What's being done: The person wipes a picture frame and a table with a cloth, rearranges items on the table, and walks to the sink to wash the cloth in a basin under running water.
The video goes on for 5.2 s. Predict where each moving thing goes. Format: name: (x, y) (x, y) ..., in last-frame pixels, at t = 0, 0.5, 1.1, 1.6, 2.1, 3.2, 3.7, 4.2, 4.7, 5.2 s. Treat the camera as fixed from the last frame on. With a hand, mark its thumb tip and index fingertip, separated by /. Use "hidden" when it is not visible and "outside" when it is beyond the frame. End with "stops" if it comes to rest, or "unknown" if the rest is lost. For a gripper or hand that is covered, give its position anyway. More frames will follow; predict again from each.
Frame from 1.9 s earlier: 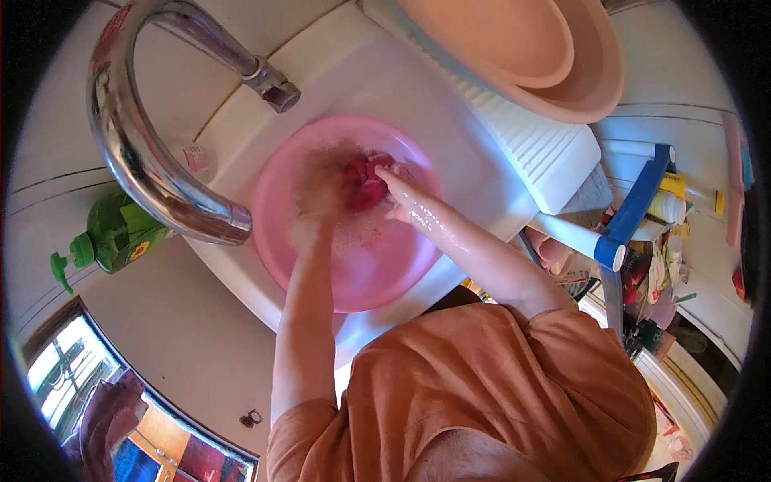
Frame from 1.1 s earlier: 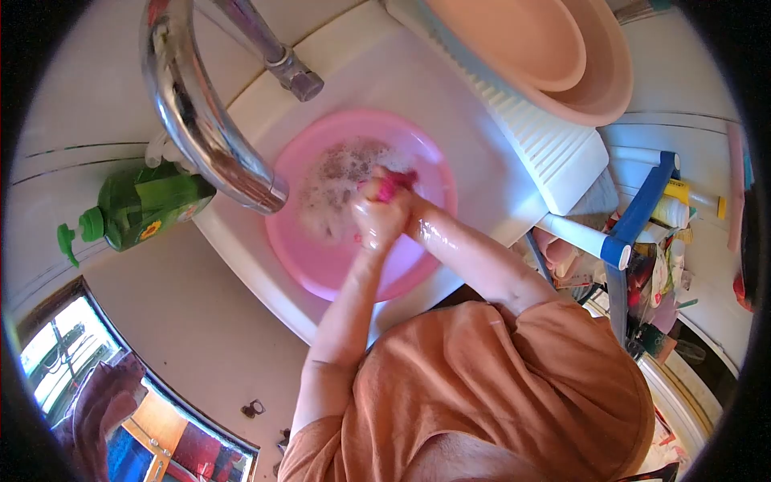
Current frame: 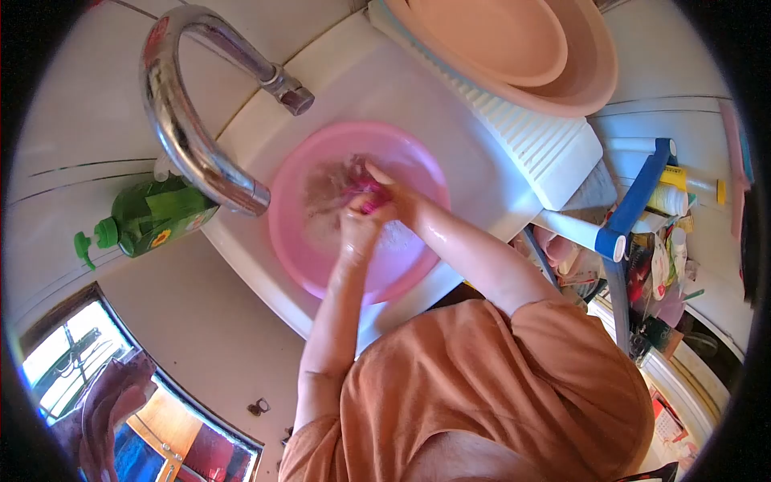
magenta cloth: (369, 190) (374, 194) (358, 211) (381, 189) (421, 186) (410, 254) (431, 192) (433, 193) (427, 190) (402, 198)
pink plastic basin: (359, 212) (359, 212) (359, 212) (359, 212) (359, 211) (324, 289) (362, 221) (371, 213) (360, 211) (360, 211)
left hand: (385, 202)/(383, 197) (366, 194)/(359, 188) (320, 179)/(308, 169) (305, 227)/(303, 209) (301, 247)/(275, 228) (196, 285)/(198, 258) (285, 268)/(268, 263) (286, 168)/(271, 147) (302, 100)/(284, 89) (335, 198)/(332, 190)
right hand: (364, 170)/(358, 173) (352, 168)/(340, 178) (354, 171)/(339, 190) (394, 144)/(375, 154) (430, 173)/(425, 145) (407, 267)/(405, 266) (441, 190)/(440, 169) (444, 184)/(441, 151) (436, 179)/(433, 150) (396, 206)/(390, 185)

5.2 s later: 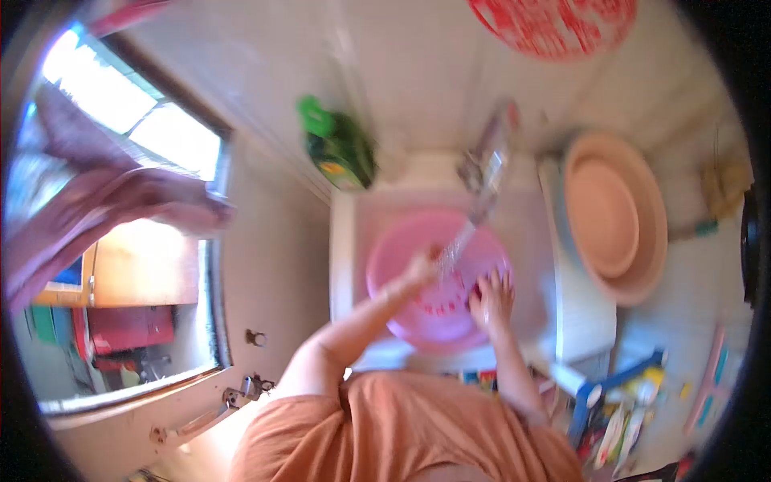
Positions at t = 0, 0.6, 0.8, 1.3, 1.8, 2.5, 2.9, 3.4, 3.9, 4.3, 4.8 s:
left hand: (437, 258)/(437, 251) (438, 249)/(443, 252) (443, 251)/(444, 252) (451, 257)/(453, 255) (444, 257)/(452, 262) (437, 276)/(442, 281) (436, 263)/(439, 266) (442, 267)/(441, 262) (420, 266)/(422, 265) (420, 254)/(434, 262) (440, 254)/(451, 267)
right hand: (477, 291)/(483, 276) (451, 247)/(435, 247) (453, 249)/(435, 248) (458, 252)/(438, 250) (459, 257)/(438, 254) (447, 274)/(429, 275) (445, 263)/(431, 262) (450, 260)/(440, 258) (417, 251)/(420, 248) (421, 261)/(421, 260) (450, 260)/(432, 260)

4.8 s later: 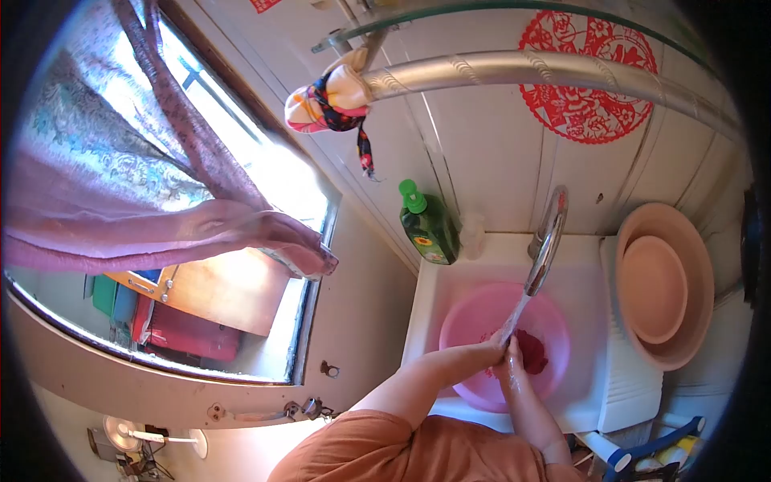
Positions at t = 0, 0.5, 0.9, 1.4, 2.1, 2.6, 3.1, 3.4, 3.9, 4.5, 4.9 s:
left hand: (506, 325)/(515, 338) (509, 323)/(516, 339) (509, 325)/(518, 340) (504, 325)/(518, 340) (494, 339)/(493, 343) (500, 330)/(505, 333) (505, 329)/(522, 333) (506, 328)/(517, 341) (504, 328)/(515, 337) stops
right hand: (513, 330)/(498, 329) (504, 334)/(494, 337) (499, 334)/(494, 338) (499, 330)/(494, 335) (512, 321)/(502, 320) (510, 328)/(497, 328) (509, 330)/(495, 330) (509, 331)/(495, 333) (552, 310)/(551, 301) (538, 261)/(558, 223) (560, 258)/(576, 227)

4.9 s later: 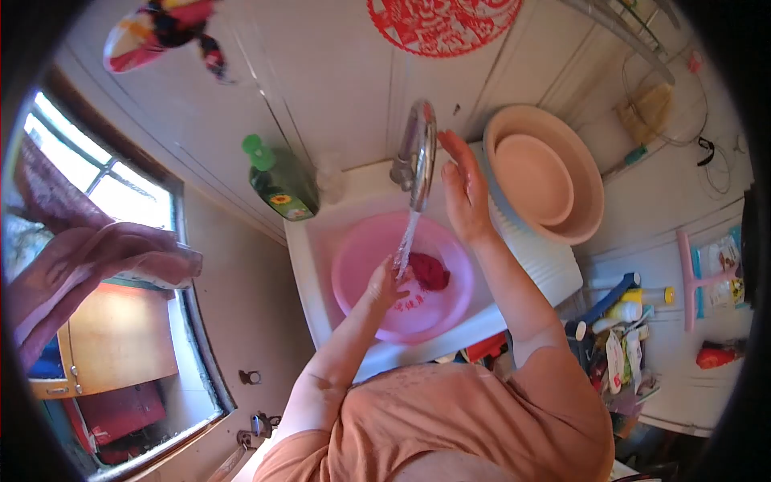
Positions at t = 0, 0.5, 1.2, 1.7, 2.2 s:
magenta cloth: (428, 271) (428, 271) (428, 271) (412, 262) (405, 252)
left hand: (392, 256)/(406, 262) (391, 266)/(402, 270) (391, 275)/(391, 276) (391, 271)/(390, 271) (396, 257)/(396, 243)
right hand: (443, 166)/(451, 133) (414, 193)/(414, 181) (413, 238)/(421, 233) (419, 263)/(420, 262) (411, 241)/(405, 241)

